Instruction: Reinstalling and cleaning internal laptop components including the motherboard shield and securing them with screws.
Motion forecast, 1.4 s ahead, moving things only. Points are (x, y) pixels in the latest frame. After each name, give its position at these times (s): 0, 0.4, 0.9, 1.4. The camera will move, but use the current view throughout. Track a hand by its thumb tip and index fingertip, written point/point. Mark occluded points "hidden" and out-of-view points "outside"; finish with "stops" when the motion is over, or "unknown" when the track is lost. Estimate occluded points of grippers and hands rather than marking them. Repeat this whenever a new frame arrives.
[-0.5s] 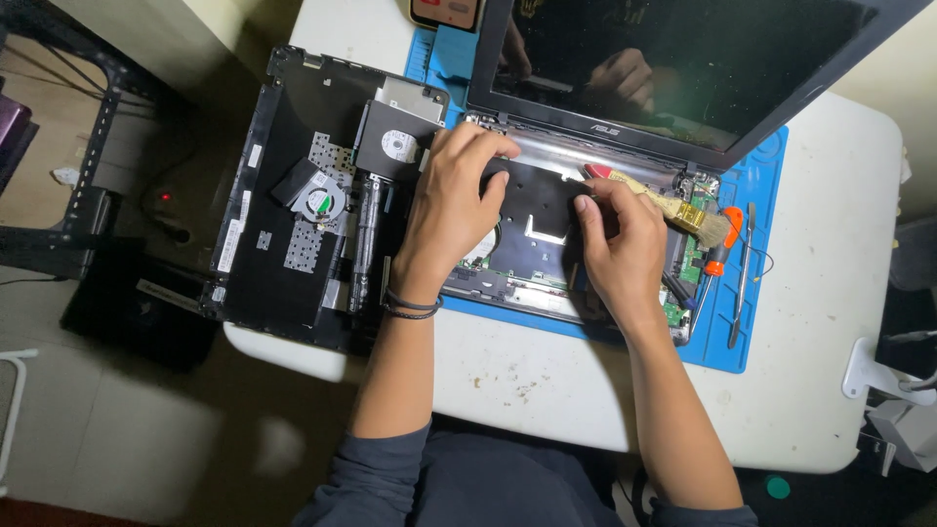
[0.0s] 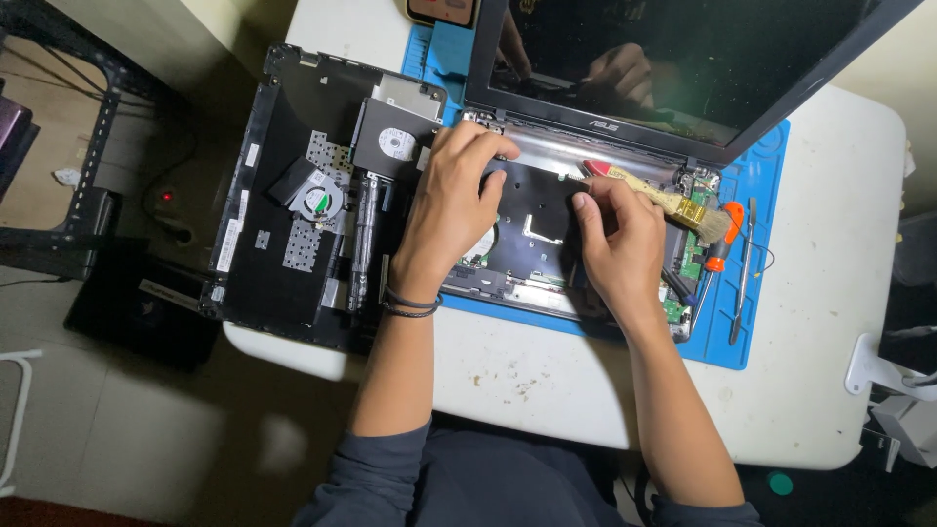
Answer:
left hand: (498, 174)/(516, 157) (499, 179)/(506, 163) (504, 183)/(507, 170) (509, 187)/(516, 176)
right hand: (580, 196)/(583, 189) (568, 206)/(585, 181) (572, 209)/(568, 193) (604, 208)/(584, 205)

